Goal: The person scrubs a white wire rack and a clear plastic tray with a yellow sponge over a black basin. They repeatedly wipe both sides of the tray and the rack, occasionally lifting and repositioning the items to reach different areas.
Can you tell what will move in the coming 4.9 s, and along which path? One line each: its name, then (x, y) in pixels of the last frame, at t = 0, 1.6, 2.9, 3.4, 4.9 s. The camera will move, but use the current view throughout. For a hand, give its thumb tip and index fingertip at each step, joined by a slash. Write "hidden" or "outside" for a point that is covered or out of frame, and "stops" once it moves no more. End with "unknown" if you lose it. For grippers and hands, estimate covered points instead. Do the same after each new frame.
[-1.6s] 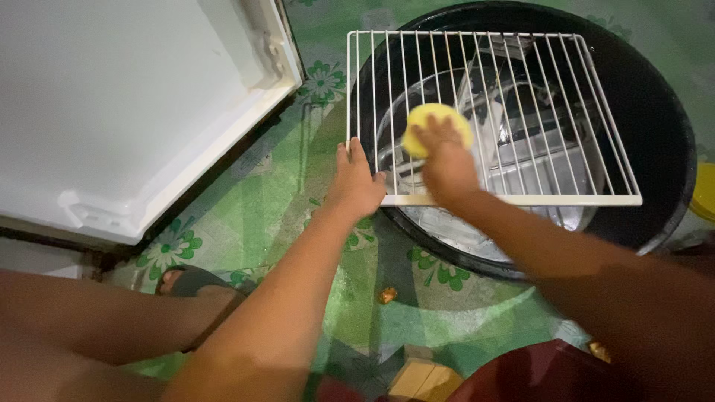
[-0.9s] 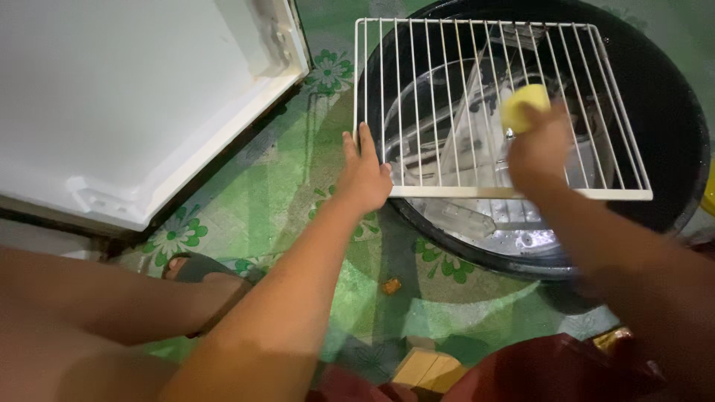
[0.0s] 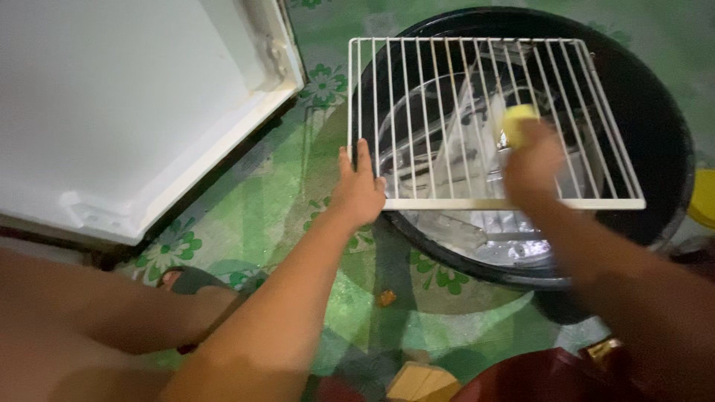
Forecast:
round yellow sponge: (518, 124) (527, 126) (434, 144) (540, 145) (417, 130)
left hand: (381, 179)/(357, 136) (382, 182)/(359, 141) (384, 180)/(372, 149) (440, 211)/(413, 159) (434, 228)/(422, 205)
right hand: (517, 147)/(521, 125) (559, 146)/(550, 131) (429, 174)/(408, 168) (543, 167)/(536, 147) (444, 153)/(407, 139)

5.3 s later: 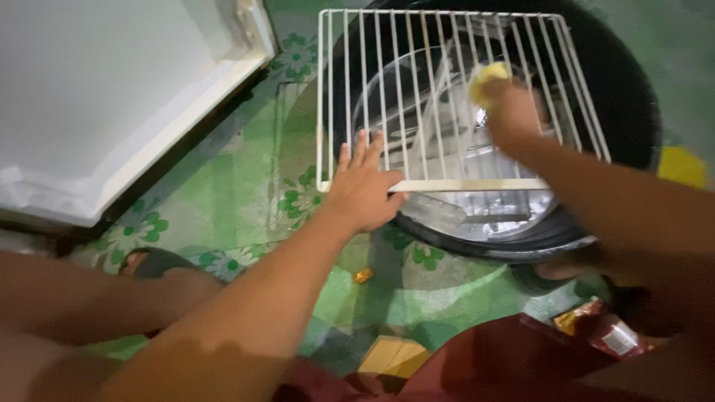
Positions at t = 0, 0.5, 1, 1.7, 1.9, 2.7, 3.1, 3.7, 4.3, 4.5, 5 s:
round yellow sponge: (489, 84) (397, 104) (557, 112) (532, 117) (537, 106) (551, 84) (562, 88) (529, 101) (513, 146) (513, 143) (360, 46)
white wire rack: (455, 98) (457, 101) (454, 94) (451, 93) (451, 85) (450, 59) (454, 54) (441, 65) (436, 99) (431, 97) (443, 131)
clear plastic tray: (452, 121) (452, 121) (452, 121) (452, 121) (452, 121) (463, 104) (432, 67) (374, 36) (364, 126) (365, 130) (370, 137)
left hand: (404, 197)/(398, 184) (407, 200)/(397, 182) (429, 214)/(438, 188) (446, 199)/(443, 191) (458, 181)/(454, 174) (494, 34)/(463, 69) outside/(441, 9) outside (265, 17)/(286, 34) (270, 51)/(284, 70) (273, 57)/(299, 63)
right hand: (501, 109)/(479, 87) (425, 132)/(392, 117) (550, 125)/(560, 113) (540, 128)/(540, 112) (544, 118)/(542, 105) (564, 95)/(560, 77) (570, 109)/(577, 92) (535, 116)/(541, 108) (514, 159)/(520, 154) (516, 161)/(524, 156) (379, 60)/(374, 53)

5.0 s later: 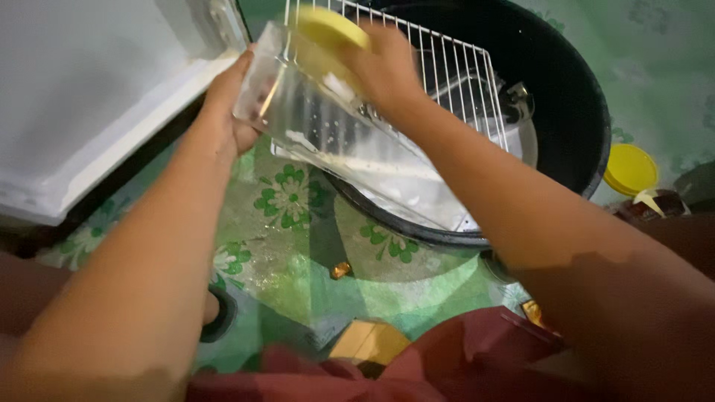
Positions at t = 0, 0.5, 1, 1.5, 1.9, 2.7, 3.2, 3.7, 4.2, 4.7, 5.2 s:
round yellow sponge: (331, 40) (426, 144) (400, 115) (380, 98) (412, 101) (412, 74) (360, 83) (424, 79) (327, 90) (360, 94) (396, 94)
clear plastic tray: (346, 134) (352, 126) (326, 107) (333, 117) (384, 135) (372, 130) (376, 130) (375, 132) (381, 132) (376, 139) (380, 140)
left hand: (246, 50)/(274, 58) (263, 36)/(294, 55) (187, 18)/(207, 35) (156, 49)/(165, 66) (233, 148)/(240, 144) (263, 136)/(271, 134) (252, 118)/(271, 124) (263, 130)/(272, 136) (268, 157)/(266, 156) (255, 139)/(272, 145) (256, 136)/(266, 139)
right hand: (350, 54)/(345, 48) (444, 123)/(440, 122) (427, 85)/(428, 81) (388, 58)/(394, 61) (420, 83)/(425, 84) (415, 88)/(423, 76) (364, 94)/(373, 79) (415, 80)/(423, 82) (317, 96)/(329, 93) (350, 95)/(366, 94) (387, 92)/(396, 95)

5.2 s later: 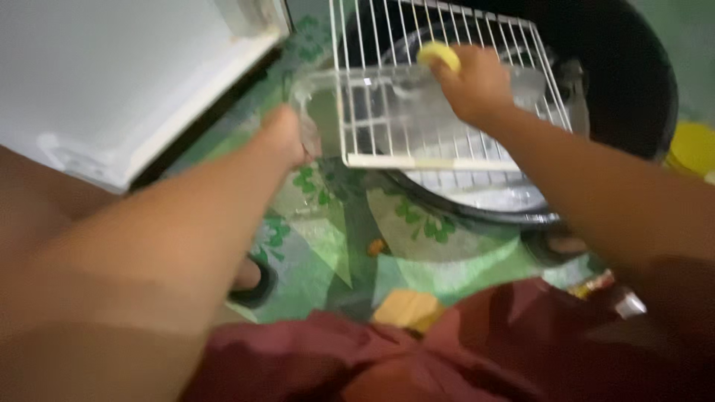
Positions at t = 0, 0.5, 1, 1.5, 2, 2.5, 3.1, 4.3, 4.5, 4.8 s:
round yellow sponge: (439, 57) (387, 63) (476, 49) (405, 63) (348, 75) (467, 57) (510, 56) (391, 48) (412, 53) (500, 69)
clear plastic tray: (419, 109) (421, 101) (417, 101) (423, 102) (420, 101) (421, 104) (418, 104) (426, 84) (425, 83) (421, 90)
left hand: (295, 105)/(305, 109) (288, 112)/(300, 108) (288, 108)/(302, 105) (290, 107)/(303, 106) (290, 110)/(301, 109) (292, 111)/(304, 109) (292, 73)/(299, 90) (373, 116)/(337, 81) (372, 116)/(335, 85) (374, 118)/(332, 72)
right hand: (430, 55)/(439, 58) (378, 72)/(381, 54) (473, 57)/(480, 57) (397, 70)/(398, 59) (363, 87)/(353, 63) (462, 64)/(468, 55) (510, 84)/(510, 65) (403, 67)/(410, 46) (420, 74)/(420, 51) (488, 85)/(498, 58)

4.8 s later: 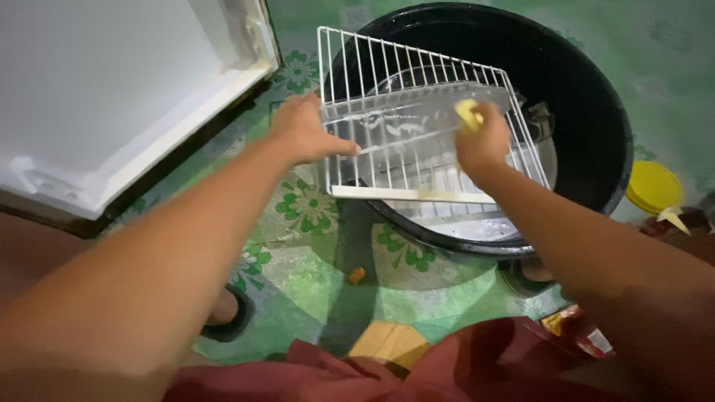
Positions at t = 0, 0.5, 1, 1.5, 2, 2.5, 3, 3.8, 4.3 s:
round yellow sponge: (468, 115) (426, 99) (364, 101) (453, 107) (410, 100) (385, 87) (443, 125) (448, 113) (444, 146)
right hand: (459, 129)/(466, 105) (420, 128)/(417, 107) (367, 127)/(366, 108) (444, 126)/(454, 109) (411, 130)/(413, 109) (387, 114)/(392, 96) (435, 140)/(442, 128) (434, 129)/(446, 116) (435, 163)/(441, 145)

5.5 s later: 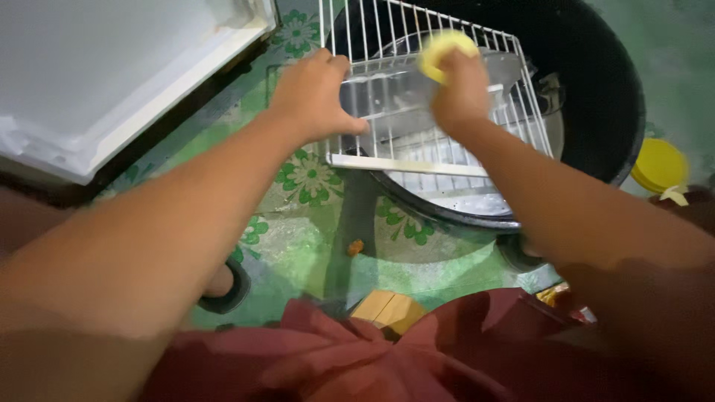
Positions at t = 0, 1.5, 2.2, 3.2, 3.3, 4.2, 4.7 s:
round yellow sponge: (447, 56) (412, 41) (444, 63) (463, 92) (466, 90) (432, 46) (437, 50)
right hand: (445, 90)/(438, 67) (412, 69)/(412, 44) (438, 81)/(450, 53) (455, 119)/(463, 106) (454, 122)/(462, 107) (420, 79)/(433, 57) (434, 83)/(436, 60)

